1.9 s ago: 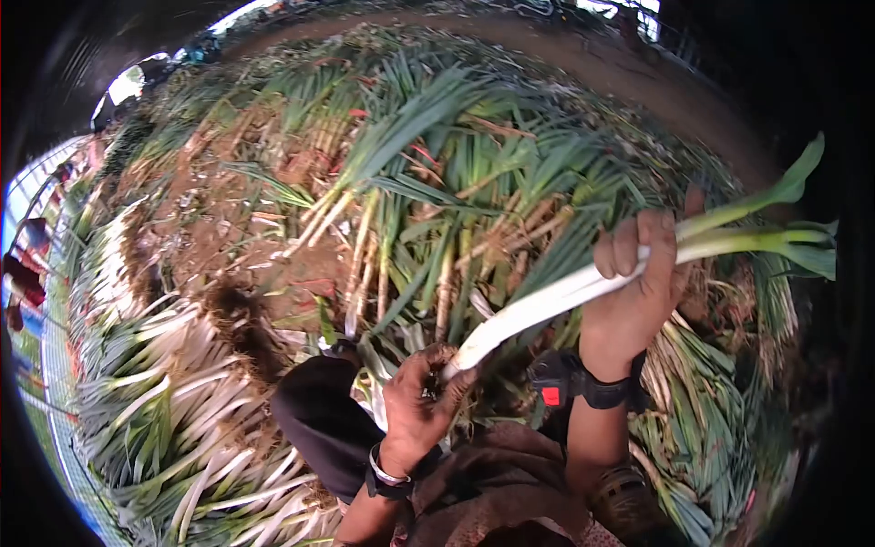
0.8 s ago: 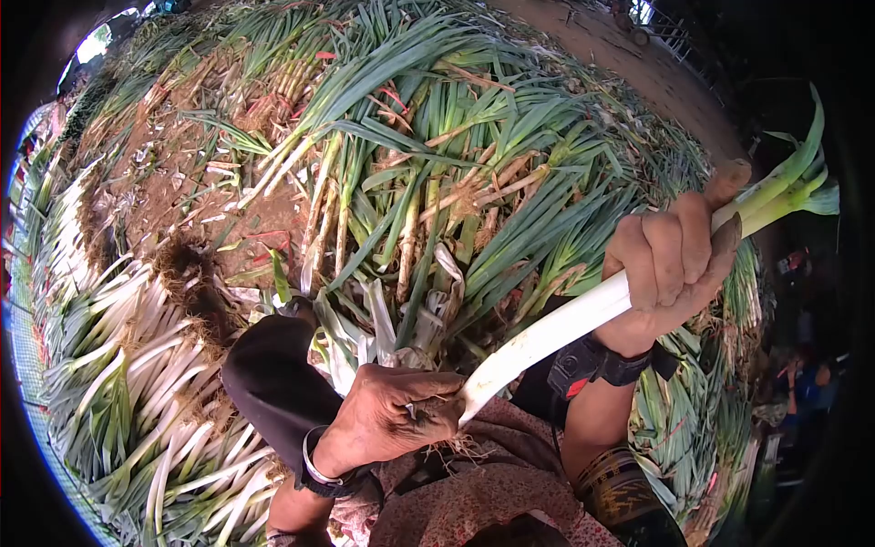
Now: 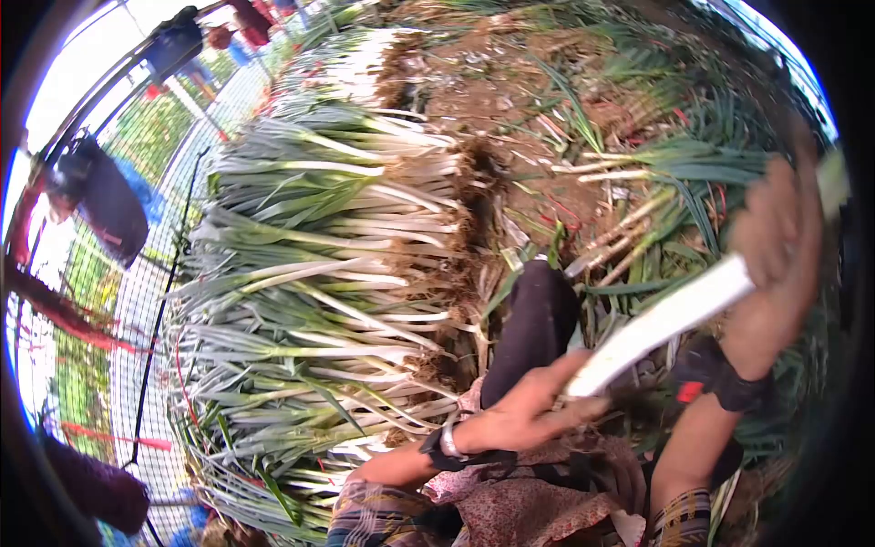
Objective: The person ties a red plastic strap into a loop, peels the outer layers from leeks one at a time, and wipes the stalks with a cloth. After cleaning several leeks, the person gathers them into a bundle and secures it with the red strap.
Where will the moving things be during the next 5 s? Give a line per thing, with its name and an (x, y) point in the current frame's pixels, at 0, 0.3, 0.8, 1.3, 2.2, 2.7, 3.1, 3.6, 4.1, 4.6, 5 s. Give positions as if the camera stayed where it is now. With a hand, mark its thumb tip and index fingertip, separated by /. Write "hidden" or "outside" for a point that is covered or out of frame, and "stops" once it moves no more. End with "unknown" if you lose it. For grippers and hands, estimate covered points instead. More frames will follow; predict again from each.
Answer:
peeled white leek: (690, 304) (222, 303) (344, 391) hidden hidden hidden hidden hidden hidden hidden hidden
thick leek with broad leaves: (709, 295) (709, 295) (709, 295) (709, 295) (746, 282) (702, 308) (777, 313) (803, 348) (773, 367) (778, 359) (780, 372)
left hand: (601, 406)/(603, 363) (400, 356)/(402, 340) (417, 384)/(427, 392) (681, 319)/(694, 308) (727, 324)/(724, 323) (619, 436)/(628, 410) (678, 406)/(685, 393) (795, 357)/(791, 346) (713, 363)/(716, 350) (766, 353)/(763, 332) (733, 332)/(728, 346)
right hand: (785, 197)/(774, 139) (301, 374)/(265, 290) (610, 304)/(605, 286) (773, 349)/(770, 344) (768, 352)/(762, 347) (738, 329)/(719, 324) (823, 330)/(821, 309) (803, 351)/(806, 344) (802, 359)/(804, 350) (793, 348)/(802, 340) (804, 357)/(804, 349)

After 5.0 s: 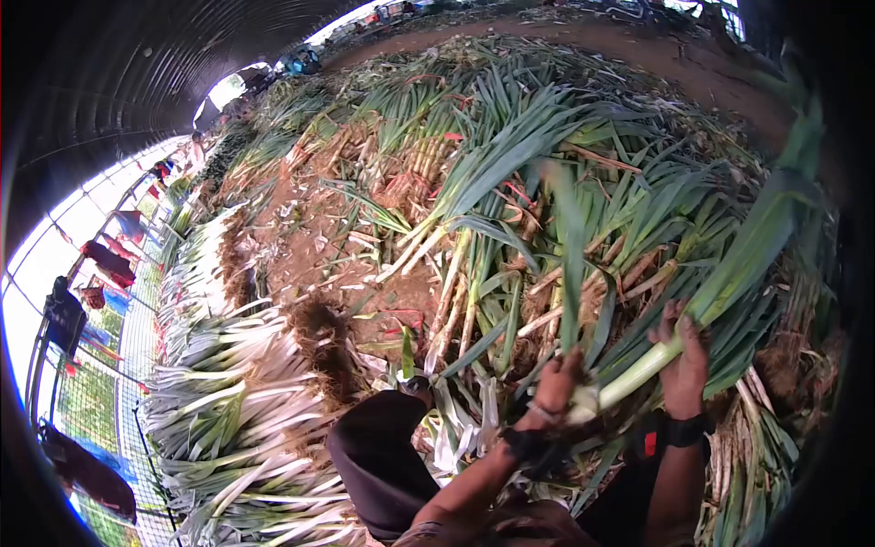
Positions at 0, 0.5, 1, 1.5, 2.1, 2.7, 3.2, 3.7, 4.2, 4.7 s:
thick leek with broad leaves: (663, 353) (698, 338) (695, 324) (678, 332) (649, 352) (650, 361) (667, 368) (697, 357) (700, 360) (694, 369)
left hand: (576, 346)/(586, 357) (559, 363)/(550, 333) (657, 359)/(652, 341) (639, 366)/(644, 357) (620, 363)/(621, 353) (622, 357)/(624, 346) (519, 360)/(518, 348) (380, 349)/(383, 340) (537, 413)/(552, 385) (412, 420)/(413, 408)
right hand: (683, 319)/(679, 306) (714, 298)/(709, 293) (700, 302)/(689, 289) (682, 313)/(673, 305) (686, 313)/(662, 304) (692, 319)/(666, 306) (733, 316)/(702, 310) (775, 313)/(756, 304) (768, 306)/(752, 299) (764, 305)/(759, 313)

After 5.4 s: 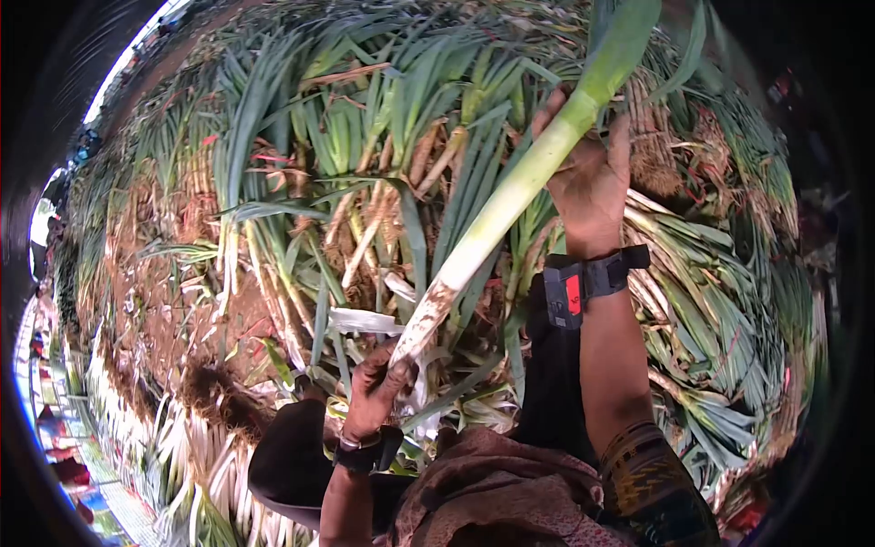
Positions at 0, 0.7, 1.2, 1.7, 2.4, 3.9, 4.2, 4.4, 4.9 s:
thick leek with broad leaves: (533, 171) (534, 193) (546, 206) (511, 237) (508, 240) (496, 267) (515, 259) (502, 247) (532, 196)
left hand: (406, 363)/(412, 344) (436, 318)/(429, 304) (262, 393)/(272, 394) (404, 410)/(397, 378) (392, 378)/(392, 366) (359, 410)/(352, 389) (218, 425)/(232, 400) (274, 441)/(260, 411) (251, 511)/(270, 504)
right hand: (621, 118)/(579, 98) (596, 120)/(579, 115) (645, 121)/(619, 132) (594, 115)/(547, 105) (557, 122)/(541, 121) (590, 122)/(553, 117) (609, 126)/(569, 105) (590, 129)/(573, 135) (603, 133)/(592, 142)

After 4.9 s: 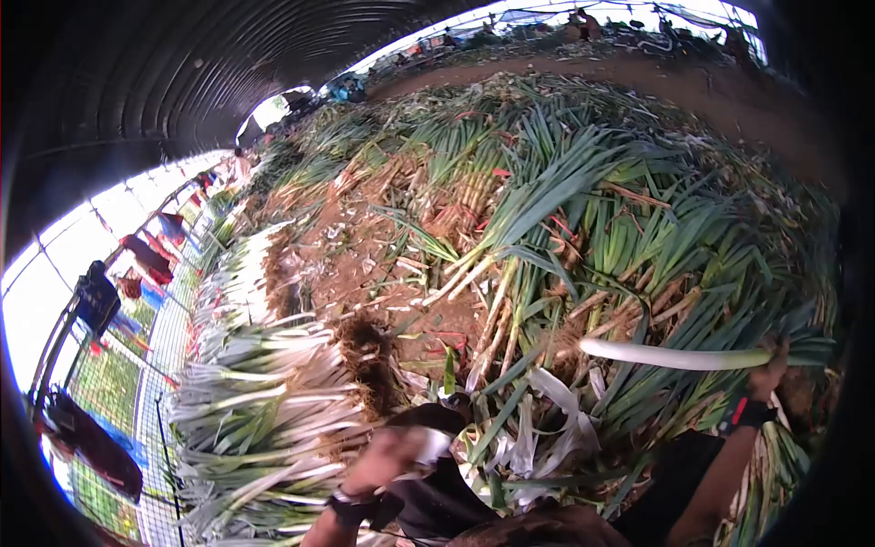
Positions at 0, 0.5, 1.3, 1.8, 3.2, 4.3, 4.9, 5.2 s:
thick leek with broad leaves: (725, 360) (636, 398) hidden hidden hidden hidden hidden hidden
small bunch of unpeeled leeks: (636, 383) (636, 383) (636, 383) (636, 383) (605, 433) (684, 352) (683, 377) (683, 377)
peeled leek leaf with white sheath: hidden hidden (539, 415) (539, 415) (529, 434) (656, 305) (624, 332) (624, 332)
left hand: (440, 444)/(450, 449) (484, 465)/(485, 436) (405, 421)/(388, 393) (597, 391)/(584, 358) (523, 490)/(525, 462) (561, 405)/(552, 375) (557, 512)/(560, 497) (559, 511)/(561, 501)
right hand: (781, 333)/(773, 337) (749, 273)/(734, 258) (665, 411)/(663, 406) (602, 436)/(618, 430) (577, 439)/(580, 433) (719, 329)/(747, 309) (680, 332)/(687, 311) (666, 341)/(672, 320)

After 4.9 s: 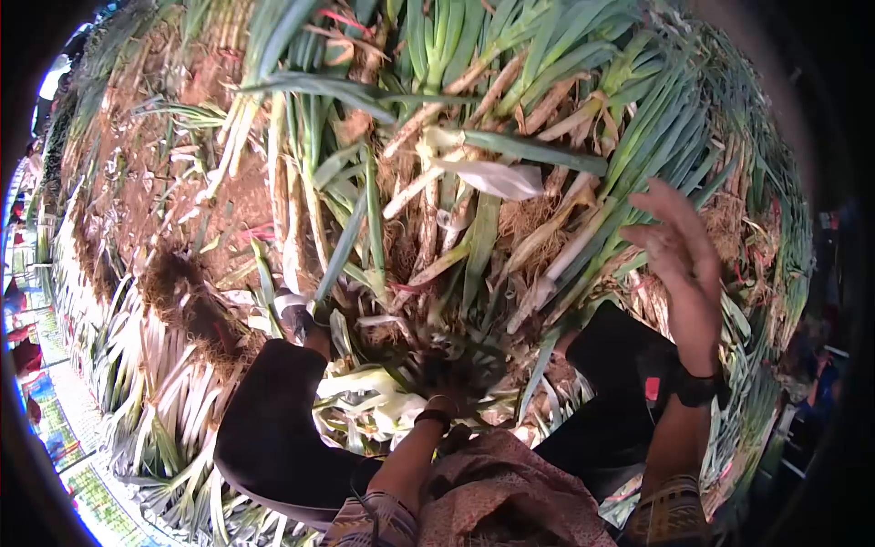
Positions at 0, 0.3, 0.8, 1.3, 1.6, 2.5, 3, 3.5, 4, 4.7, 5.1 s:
small bunch of unpeeled leeks: (581, 246) (581, 246) (581, 246) (581, 246) (581, 246) (603, 249) (590, 243) (612, 331) (393, 216) (530, 190) (547, 87)
bunch of muddy leeks with red strap on leaves: (533, 103) (533, 103) (533, 103) (533, 103) (533, 103) (533, 103) (533, 103) (533, 103) (533, 103) (533, 103) (604, 126)
left hand: (473, 408)/(468, 384) (476, 419)/(471, 399) (426, 352)/(426, 336) (385, 288)/(399, 279) (408, 266)/(403, 257) (585, 307)/(575, 261) (567, 291)/(557, 241) (574, 423)/(585, 342) (418, 298)/(412, 263) (568, 275)/(546, 211) (536, 125)/(512, 66)
right hand: (654, 238)/(656, 181) (631, 269)/(634, 208) (694, 285)/(685, 248) (697, 256)/(678, 228) (714, 252)/(694, 227) (769, 306)/(759, 280) (743, 301)/(732, 277) (673, 291)/(651, 255) (599, 333)/(582, 261) (605, 183)/(599, 180) (604, 160)/(604, 155)

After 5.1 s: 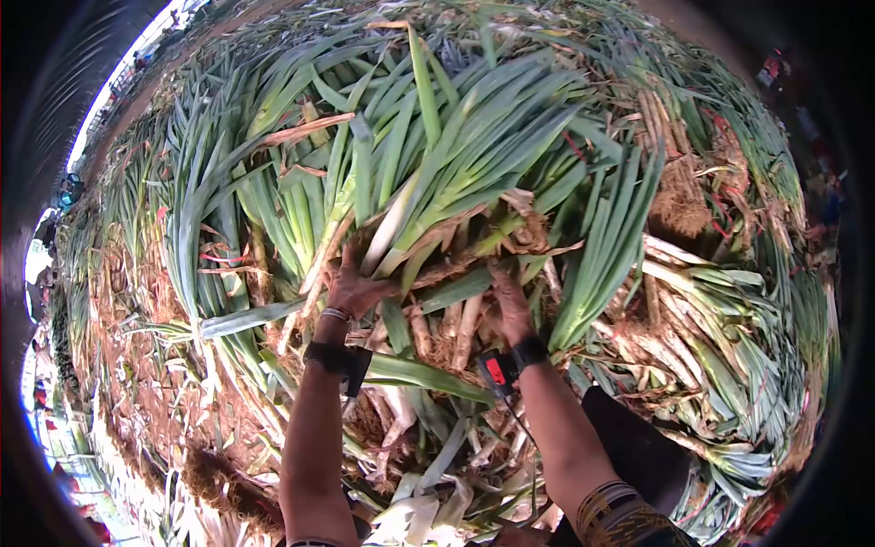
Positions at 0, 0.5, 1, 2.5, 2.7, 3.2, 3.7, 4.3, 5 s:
small bunch of unpeeled leeks: (396, 232) (367, 308) (243, 290) (252, 368) stops
bunch of muddy leeks with red strap on leaves: (479, 226) (474, 219) (327, 216) (328, 238) stops
thin unpeeled leek: hidden hidden hidden hidden hidden (523, 290) (708, 209) (662, 198) (662, 198)
large leek bundle tied with red strap: hidden hidden (462, 307) (462, 307) (462, 307) (462, 307) (462, 307) (480, 300) (464, 268)
left hand: (395, 289)/(351, 238) (376, 366)/(362, 335) (291, 392)/(260, 370) (466, 471)/(452, 454) (470, 469)/(457, 448) (478, 516)/(469, 499) (511, 451)/(501, 428) (510, 413)/(507, 399) (399, 440)/(388, 443)
right hand: (491, 268)/(492, 258) (410, 296)/(450, 244) (256, 352)/(251, 288) (524, 368)/(529, 362) (519, 378)/(526, 373) (534, 372)/(523, 353) (710, 372)/(741, 311) (538, 354)/(544, 320) (563, 394)/(555, 374)

